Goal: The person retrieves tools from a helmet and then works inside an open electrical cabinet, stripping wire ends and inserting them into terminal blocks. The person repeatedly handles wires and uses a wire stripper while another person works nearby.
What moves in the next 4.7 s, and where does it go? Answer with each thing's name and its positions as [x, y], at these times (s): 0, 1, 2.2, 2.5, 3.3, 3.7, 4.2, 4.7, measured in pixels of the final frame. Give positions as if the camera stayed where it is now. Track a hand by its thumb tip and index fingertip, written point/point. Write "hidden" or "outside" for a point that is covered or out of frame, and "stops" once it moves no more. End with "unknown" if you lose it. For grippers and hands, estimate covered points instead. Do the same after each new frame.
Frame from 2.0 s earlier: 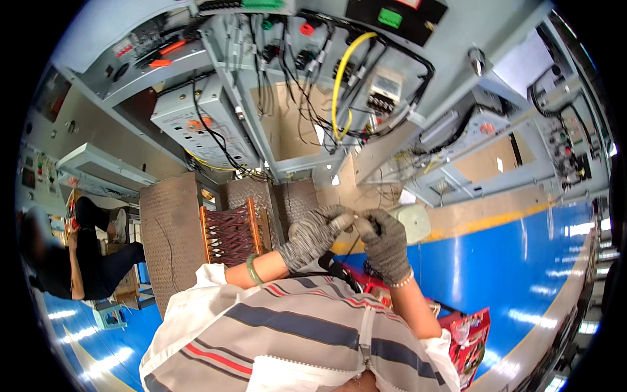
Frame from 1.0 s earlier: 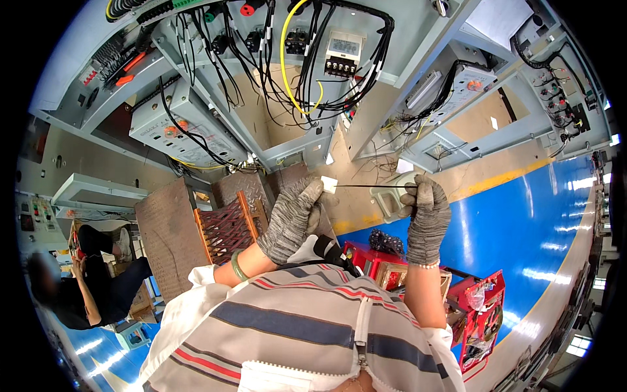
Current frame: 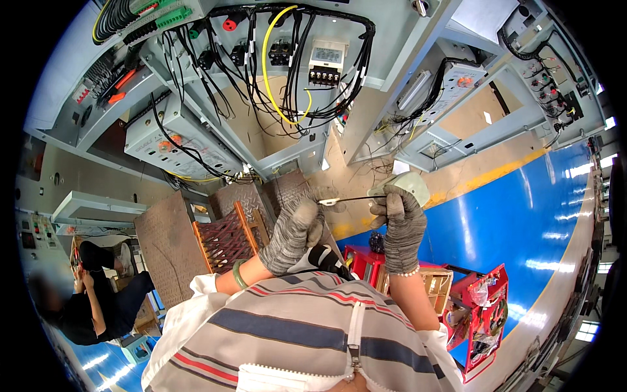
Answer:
white square cable tie mount: [329, 202] hidden hidden [235, 161] [217, 165] [216, 170] [215, 171] [211, 177]
black cable tie: [357, 198] [369, 184] hidden hidden hidden hidden hidden hidden
pale yellow adhesive backing paper: hidden hidden hidden [235, 160] [217, 164] [217, 168] [217, 165] [224, 143]
left hand: [312, 201]/[335, 205] [361, 202]/[360, 183] [270, 173]/[279, 166] [238, 169]/[251, 168] [217, 173]/[226, 179] [216, 177]/[226, 180] [207, 179]/[219, 183] [204, 183]/[213, 183]
right hand: [392, 194]/[386, 190] [389, 189]/[389, 173] [274, 173]/[265, 158] [247, 169]/[239, 156] [228, 169]/[220, 160] [223, 169]/[218, 163] [221, 158]/[223, 165] [219, 143]/[227, 150]

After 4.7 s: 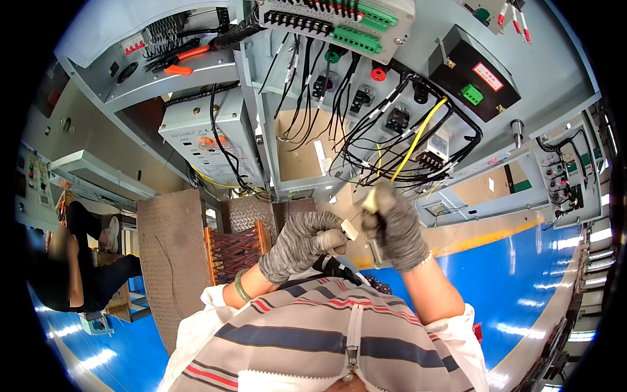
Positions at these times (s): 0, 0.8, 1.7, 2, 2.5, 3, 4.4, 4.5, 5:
white square cable tie mount: [349, 229] [317, 158] [344, 114] [343, 93] [338, 82] [349, 68] [396, 71] [398, 71] hidden
left hand: [342, 234]/[345, 234] [309, 171]/[318, 165] [338, 127]/[349, 126] [337, 105]/[351, 102] [339, 102]/[349, 86] [343, 72]/[361, 82] [395, 75]/[385, 83] [399, 74]/[387, 80] [400, 73]/[385, 76]
right hand: [372, 202]/[364, 205] [378, 101]/[378, 83] [363, 95]/[362, 68] [375, 98]/[376, 74] [371, 87]/[364, 70] [397, 86]/[395, 84] [405, 79]/[397, 93] [406, 81]/[398, 92] [404, 88]/[397, 95]

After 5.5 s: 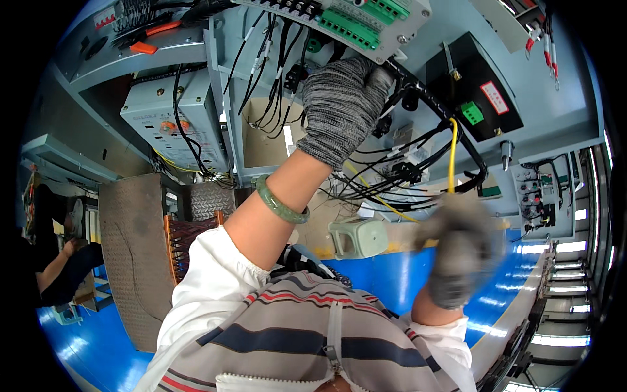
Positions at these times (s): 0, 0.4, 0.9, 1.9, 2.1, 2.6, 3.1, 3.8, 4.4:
white square cable tie mount: hidden hidden [415, 67] [427, 68] [429, 68] [423, 69] [428, 70] [437, 69] [439, 63]
left hand: [393, 72]/[374, 72] [391, 83]/[379, 76] [411, 91]/[381, 82] [436, 85]/[400, 100] [431, 85]/[403, 77] [433, 86]/[391, 78] [440, 87]/[390, 66] [453, 85]/[406, 73] [445, 78]/[410, 68]
right hand: [468, 216]/[472, 170] [530, 156]/[524, 145] [532, 161]/[520, 153] [534, 170]/[527, 162] [533, 170]/[526, 160] [532, 169]/[524, 158] [528, 172]/[519, 162] [528, 174]/[518, 165] [525, 173]/[517, 160]

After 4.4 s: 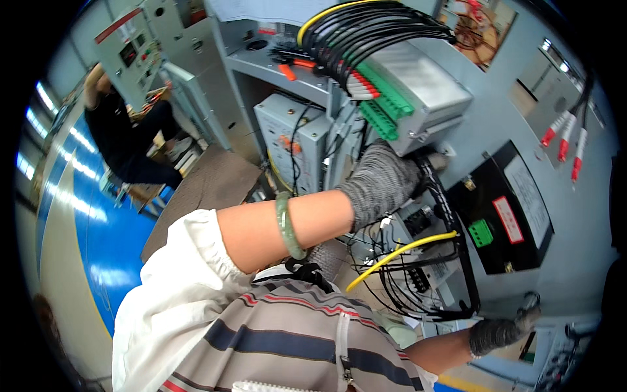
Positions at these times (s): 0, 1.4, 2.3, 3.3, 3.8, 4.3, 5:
left hand: [440, 164]/[424, 154] [407, 151]/[404, 147] [410, 143]/[410, 143] [413, 145]/[409, 148] [407, 152]/[404, 150] [412, 149]/[410, 149] [406, 147]/[402, 147]
right hand: [530, 307]/[534, 293] [430, 118]/[475, 78] [427, 107]/[465, 74] [430, 113]/[454, 115] [423, 116]/[448, 117] [425, 127]/[426, 115] [423, 151]/[429, 141]

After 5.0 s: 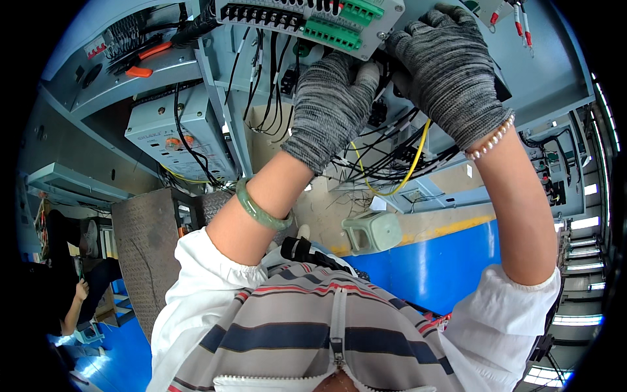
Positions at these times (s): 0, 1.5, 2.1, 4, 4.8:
black cable tie: hidden hidden hidden [390, 39] [376, 63]
left hand: [377, 68]/[358, 69] [383, 78]/[362, 69] [385, 75]/[365, 69] [385, 90]/[369, 78] [386, 106]/[366, 72]
right hand: [413, 67]/[411, 54] [395, 68]/[382, 55] [396, 65]/[385, 55] [417, 31]/[419, 22] [385, 60]/[394, 46]

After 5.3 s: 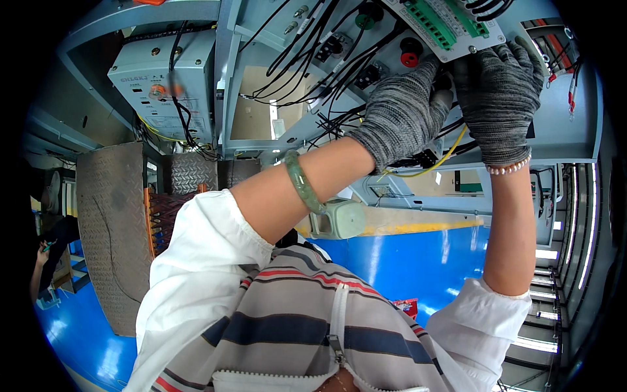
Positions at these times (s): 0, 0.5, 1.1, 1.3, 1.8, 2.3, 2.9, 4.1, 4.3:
left hand: [443, 94]/[431, 69] [431, 87]/[427, 73] [439, 90]/[434, 64] [411, 53]/[404, 36] outside outside outside [407, 17]/[401, 8] [398, 36]/[393, 21]
right hand: [463, 58]/[473, 47] [436, 73]/[439, 59] [481, 134]/[492, 120] [480, 143]/[492, 131] [496, 135]/[500, 137] [503, 129]/[488, 132] [507, 150]/[502, 143] [509, 82]/[509, 72] [502, 104]/[504, 93]

